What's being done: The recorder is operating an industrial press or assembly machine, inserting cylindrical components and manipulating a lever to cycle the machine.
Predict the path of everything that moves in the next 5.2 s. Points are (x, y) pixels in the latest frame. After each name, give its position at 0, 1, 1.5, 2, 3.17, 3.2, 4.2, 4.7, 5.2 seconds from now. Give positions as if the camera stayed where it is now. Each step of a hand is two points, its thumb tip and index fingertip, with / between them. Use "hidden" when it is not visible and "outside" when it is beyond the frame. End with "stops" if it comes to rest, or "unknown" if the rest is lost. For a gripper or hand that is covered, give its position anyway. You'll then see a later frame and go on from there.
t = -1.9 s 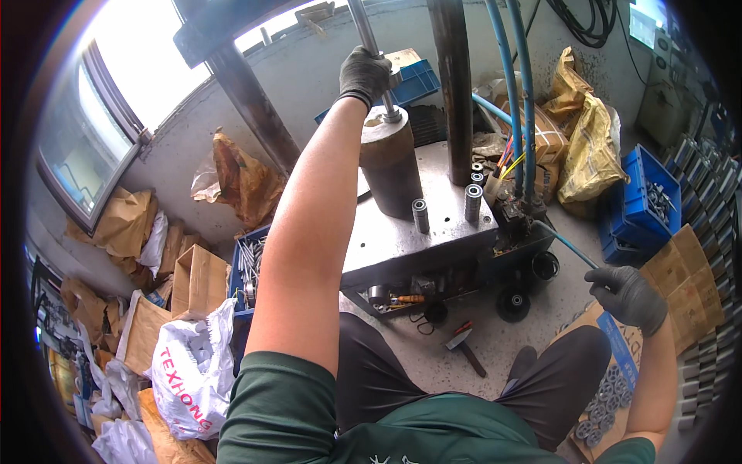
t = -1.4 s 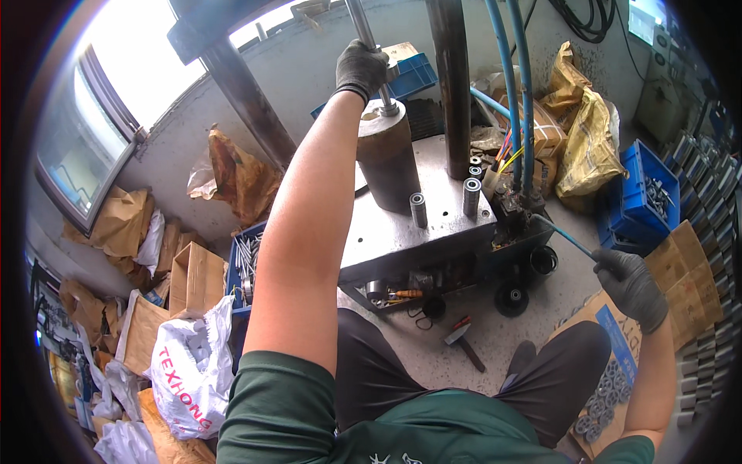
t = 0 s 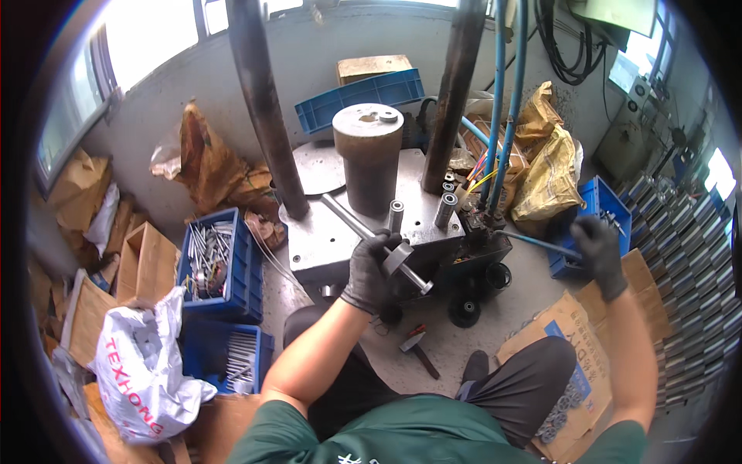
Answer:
steel shaft with fitted gear and bearings: (398, 260) (388, 298) (443, 324) (484, 324) outside outside outside stops
left hand: (382, 236)/(390, 232) (383, 257)/(400, 274) (443, 294)/(452, 303) (464, 306)/(470, 295) (452, 328)/(459, 321) (451, 327)/(458, 320) (440, 325)/(446, 319) (436, 327)/(442, 321) (456, 335)/(466, 331)
right hand: (576, 228)/(577, 224) (439, 308)/(438, 302) (464, 313)/(440, 318) (529, 325)/(505, 323) outside unknown

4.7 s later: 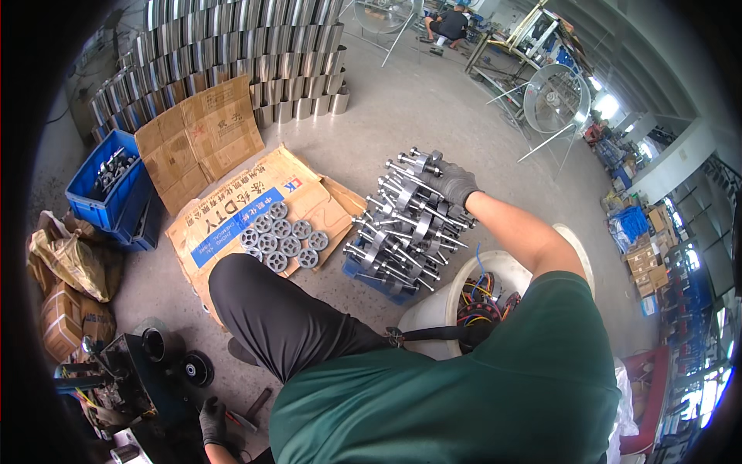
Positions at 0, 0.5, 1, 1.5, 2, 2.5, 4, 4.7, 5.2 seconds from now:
left hand: (221, 406)/(215, 397) (219, 403)/(211, 389) (208, 425)/(192, 413) outside outside (369, 449)/(373, 450) (392, 447)/(393, 453) (370, 448)/(370, 443) outside
right hand: (419, 180)/(432, 164) (432, 166)/(441, 164) (202, 245)/(196, 233) (176, 374)/(172, 369) (170, 407)/(171, 401) (155, 366)/(157, 363) (153, 347)/(156, 342) (179, 349)/(173, 350) (209, 429)/(203, 433)

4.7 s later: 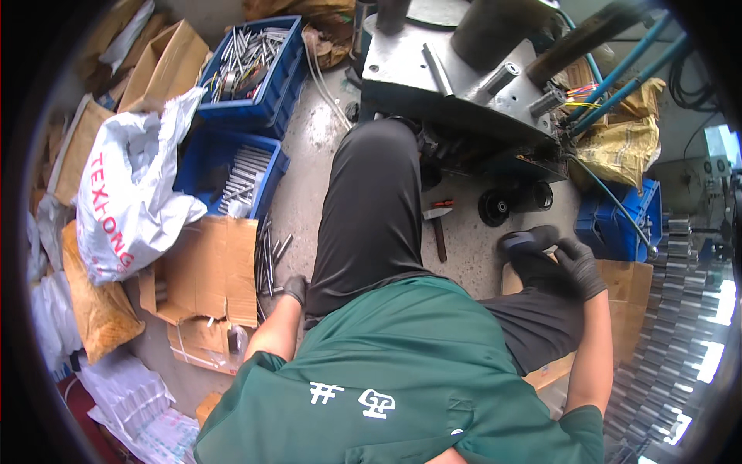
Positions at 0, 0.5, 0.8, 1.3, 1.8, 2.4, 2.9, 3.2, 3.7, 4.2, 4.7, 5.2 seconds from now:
stepped steel shaft: hidden (255, 209) (250, 66) (503, 167) (495, 191) (506, 181) (509, 180) (507, 187) (498, 183) (554, 188) (556, 347) (494, 379)
small ball bearing: hidden hidden hidden (559, 96) (559, 96) (559, 96) (560, 99) (510, 133) (508, 136) (561, 189) (556, 347) (498, 386)
left hand: (304, 271)/(309, 277) (237, 204)/(250, 210) (265, 63)/(253, 58) (521, 142)/(513, 148) (503, 162)/(497, 162) (541, 111)/(555, 102) (552, 100)/(551, 93) (507, 134)/(503, 131) (504, 138)/(501, 131) (512, 171)/(502, 163) (479, 199)/(483, 190) (451, 210)/(463, 203)
right hand: (556, 251)/(556, 241) (513, 228)/(513, 217) (528, 224)/(531, 205) (485, 191)/(484, 171) (490, 194)/(479, 196) (501, 173)/(494, 173) (506, 167)/(496, 168) (506, 180)/(498, 183) (501, 187)/(485, 193) (548, 200)/(565, 177) (555, 333)/(549, 335) (503, 370)/(499, 373)

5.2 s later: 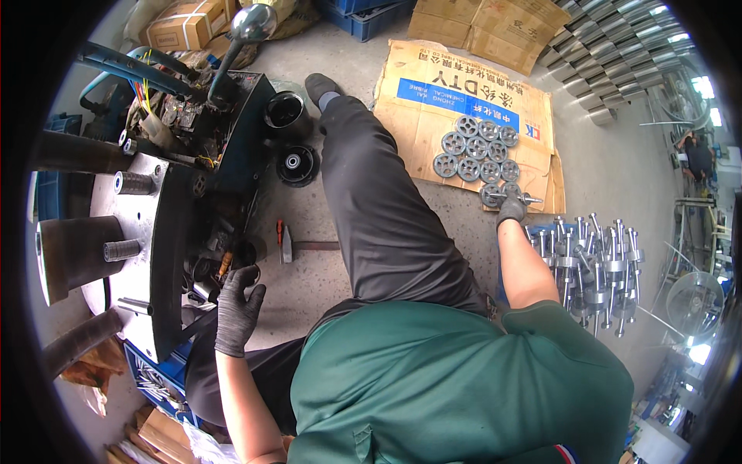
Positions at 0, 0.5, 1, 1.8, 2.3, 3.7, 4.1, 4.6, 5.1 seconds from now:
stepped steel shaft: (515, 198) (502, 199) (494, 197) (494, 172) (483, 193) (528, 124) (227, 236) (209, 288) (186, 298)
small ball bearing: (525, 198) (508, 200) hidden hidden (475, 194) (537, 122) (205, 222) (189, 291) (169, 302)
gray metal gear wheel: (490, 196) (490, 196) (490, 193) (489, 175) (495, 188) (473, 148) (216, 327) (233, 307) (217, 301)
left hand: (260, 288)/(254, 270) (261, 294)/(255, 278) (262, 296)/(258, 282) (263, 296)/(256, 281) (262, 295)/(255, 280) (272, 268)/(261, 247) (250, 276)/(216, 232) (219, 278)/(227, 272) (197, 284)/(203, 280)
right hand: (509, 185)/(511, 189) (490, 185)/(506, 189) (498, 184)/(508, 191) (487, 177)/(490, 176) (489, 188)/(483, 171) (478, 117)/(476, 109) (235, 255)/(213, 219) (272, 266)/(254, 249) (289, 274)/(275, 257)

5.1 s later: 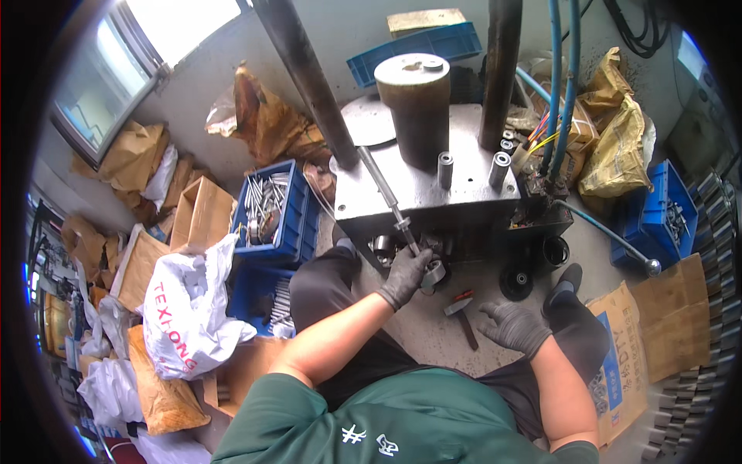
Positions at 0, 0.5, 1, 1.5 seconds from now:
steel sleeve tube: (377, 176) (310, 34) outside outside
stepped steel shaft: (410, 240) (387, 90) (398, 38) (402, 41)
small ball bearing: (402, 224) (366, 71) (391, 13) (399, 19)
gray metal gear wheel: (432, 275) (408, 106) (404, 52) (405, 58)
left hand: (431, 249)/(433, 253) (408, 85)/(407, 91) (415, 39)/(406, 45) (420, 43)/(412, 42)
right hand: (482, 327)/(483, 310) (478, 329)/(472, 314) (474, 326)/(469, 313) (613, 242)/(615, 218)

